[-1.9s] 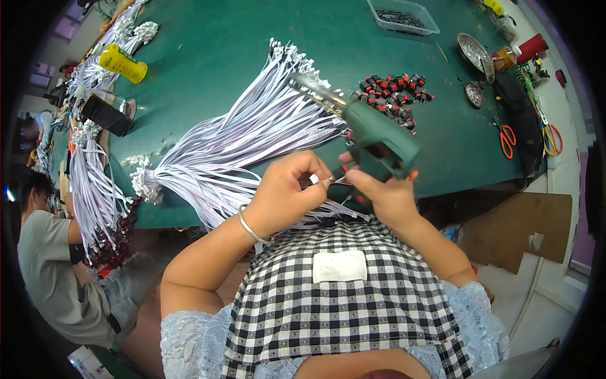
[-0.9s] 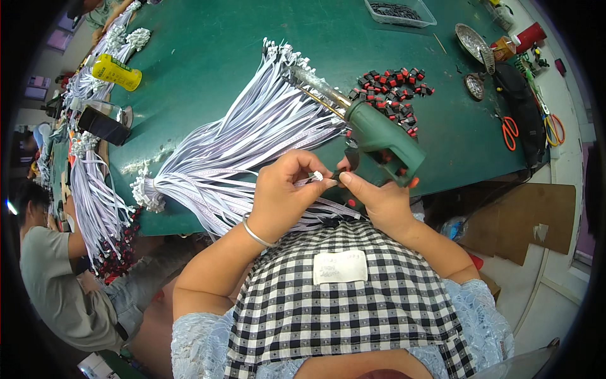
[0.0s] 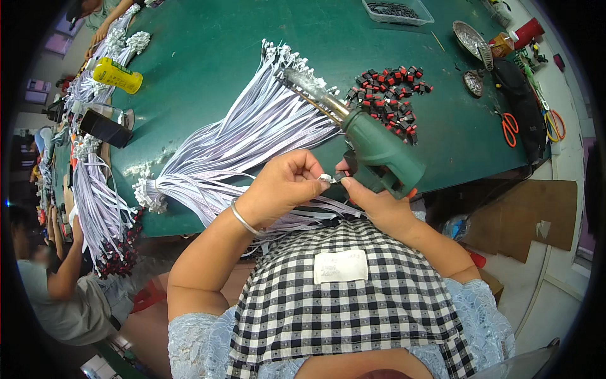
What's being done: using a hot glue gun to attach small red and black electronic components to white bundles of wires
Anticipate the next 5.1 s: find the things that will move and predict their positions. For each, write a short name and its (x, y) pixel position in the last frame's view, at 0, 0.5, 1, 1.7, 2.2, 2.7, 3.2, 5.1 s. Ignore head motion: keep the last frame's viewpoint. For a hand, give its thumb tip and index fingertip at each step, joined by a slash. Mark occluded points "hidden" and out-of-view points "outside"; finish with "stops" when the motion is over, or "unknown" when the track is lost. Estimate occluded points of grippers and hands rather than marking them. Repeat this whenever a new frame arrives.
green soldering gun: (372, 140) (368, 151) (366, 159) (420, 224) (416, 222) (434, 167) (434, 217) (380, 149)
white wire with connector: (323, 178) (322, 175) (319, 180) (319, 163) (320, 162) (317, 169) (314, 169) (305, 181)
small red and black switch: (341, 175) (344, 179) (343, 181) (339, 156) (339, 154) (338, 162) (335, 162) (344, 179)
left hand: (326, 182)/(321, 179) (326, 182)/(323, 179) (326, 186)/(326, 184) (326, 166)/(321, 165) (327, 166)/(320, 164) (324, 173)/(317, 170) (321, 175)/(314, 172) (323, 190)/(312, 180)
right hand: (345, 182)/(345, 162) (344, 192)/(342, 164) (346, 189)/(344, 163) (407, 227)/(407, 204) (395, 230)/(401, 213) (418, 195)/(408, 165) (405, 210)/(405, 189) (349, 185)/(349, 166)

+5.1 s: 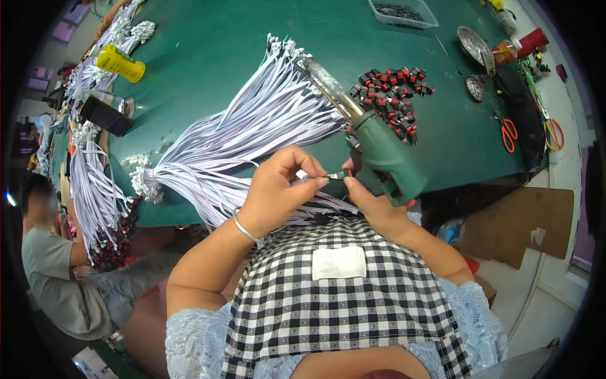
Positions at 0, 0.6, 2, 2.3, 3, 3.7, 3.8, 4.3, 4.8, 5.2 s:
green soldering gun: (381, 147) (385, 144) (480, 128) (463, 134) (465, 142) (466, 134) (466, 131) (535, 134) (512, 111) (504, 105)
white wire with connector: (304, 175) (316, 178) hidden hidden hidden hidden hidden hidden hidden hidden
white wire with connector: hidden hidden hidden hidden (319, 114) (309, 122) (311, 126) (296, 151) (301, 154) (303, 154)
left hand: (322, 185)/(312, 174) (325, 178)/(316, 173) (313, 144)/(305, 133) (295, 140)/(290, 129) (317, 119)/(311, 113) (303, 128)/(304, 124) (306, 132)/(310, 126) (302, 156)/(304, 149) (306, 159)/(308, 153) (307, 157)/(309, 153)
right hand: (348, 181)/(348, 162) (349, 182)/(353, 161) (455, 147)/(462, 127) (437, 167)/(441, 148) (431, 167)/(438, 145) (428, 164)/(442, 137) (428, 162)/(440, 135) (514, 135)/(509, 121) (503, 111)/(485, 128) (485, 98)/(489, 94)

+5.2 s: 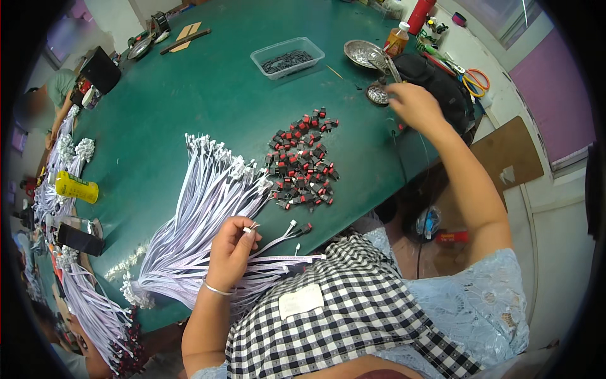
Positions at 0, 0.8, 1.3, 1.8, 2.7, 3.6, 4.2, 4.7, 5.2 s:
green soldering gun: (399, 102) (399, 112) (399, 112) (399, 112) (399, 112) (399, 112) (399, 112) (401, 107) (343, 175)
white wire with connector: (248, 229) (256, 228) (243, 218) (240, 220) (256, 233) (238, 236) (235, 245) (228, 251) (246, 240)
small red and black switch: hidden hidden hidden hidden (294, 213) (277, 225) (266, 240) (260, 243) (274, 232)
left hand: (252, 231)/(253, 227) (257, 232)/(259, 225) (250, 221)/(260, 221) (250, 225)/(255, 220) (263, 235)/(264, 232) (261, 241)/(255, 227) (264, 247)/(254, 235) (258, 252)/(247, 241) (274, 244)/(264, 233)
right hand: (390, 99)/(394, 92) (295, 108)/(290, 107) (293, 126)/(290, 123) (289, 125)/(286, 122) (279, 224)/(261, 206) (283, 233)/(279, 214) (417, 125)/(420, 121) (400, 110)/(392, 114) (320, 218)/(311, 185)

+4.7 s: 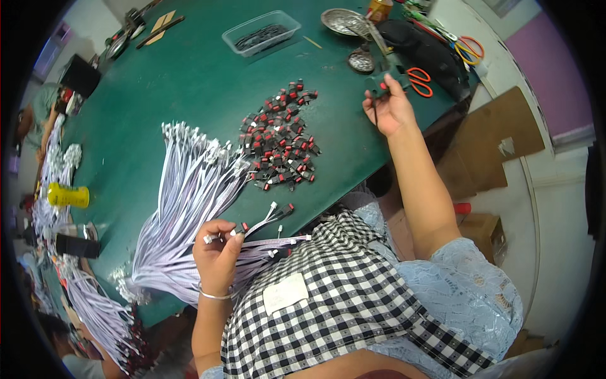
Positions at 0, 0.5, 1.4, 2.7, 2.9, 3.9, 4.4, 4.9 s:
green soldering gun: (390, 74) (321, 149) (291, 173) (339, 185) (364, 219) (369, 208) (260, 164) (269, 158)
white wire with connector: (209, 239) (227, 226) (236, 231) (229, 228) (230, 223) (234, 221) (244, 230) (232, 238)
small red and black switch: (241, 227) (254, 216) (266, 215) (252, 208) (252, 203) (257, 202) (263, 214) (263, 213)
left hand: (240, 237)/(229, 226) (255, 228)/(245, 217) (244, 233)/(247, 225) (248, 221)/(243, 225) (247, 215)/(243, 221) (251, 216)/(246, 220) (255, 229)/(252, 229) (251, 235)/(239, 232)
right hand: (389, 78)/(381, 82) (302, 198)/(291, 163) (274, 221)/(258, 185) (327, 210)/(315, 179) (351, 231)/(341, 208) (354, 235)/(340, 210) (262, 210)/(260, 180) (265, 207)/(265, 175)

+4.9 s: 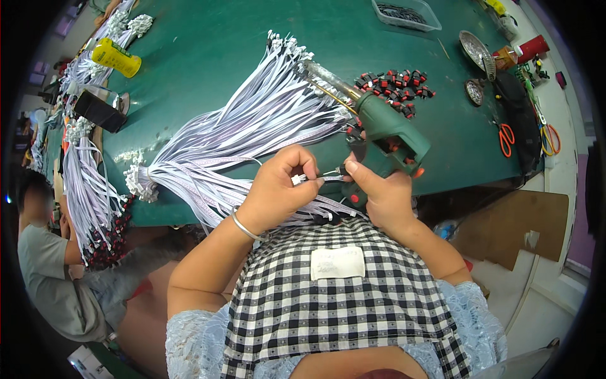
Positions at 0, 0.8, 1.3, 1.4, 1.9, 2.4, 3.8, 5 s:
green soldering gun: (386, 123) (387, 130) (390, 127) (377, 132) (375, 139) (378, 139) (378, 138) (370, 138)
white wire with connector: (298, 179) (316, 188) (298, 164) (298, 163) (307, 178) (310, 182) (321, 195) (322, 194)
small red and black switch: (345, 171) (344, 172) (339, 178) (336, 179) (341, 178) (344, 178) (339, 184) (343, 183)
left hand: (319, 186)/(311, 176) (330, 180)/(318, 179) (321, 177)/(317, 167) (321, 176)/(318, 166) (323, 185)/(320, 180) (323, 184)/(318, 184) (327, 189)/(325, 185) (322, 189)/(326, 181)
right hand: (351, 166)/(362, 136) (352, 170)/(356, 155) (356, 169)/(360, 158) (341, 183)/(348, 157) (341, 184)/(344, 172) (344, 181)/(347, 169) (345, 183)/(350, 159) (347, 175)/(350, 160)

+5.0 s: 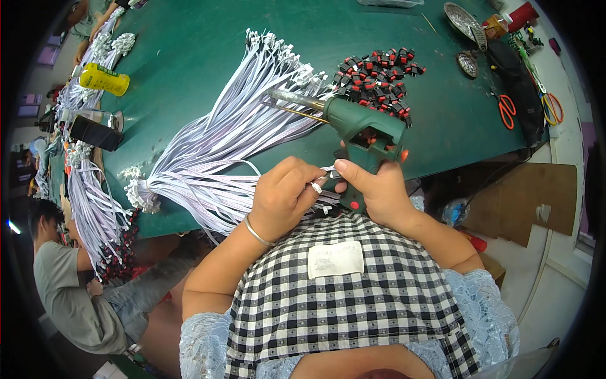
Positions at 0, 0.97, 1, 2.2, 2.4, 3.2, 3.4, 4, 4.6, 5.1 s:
green soldering gun: (360, 123) (362, 124) (361, 124) (359, 124) (360, 125) (361, 124) (361, 124) (368, 117) (375, 141) (374, 142)
white wire with connector: (316, 187) (312, 182) (312, 181) (308, 175) (310, 178) (310, 181) (314, 177) (312, 173) stops

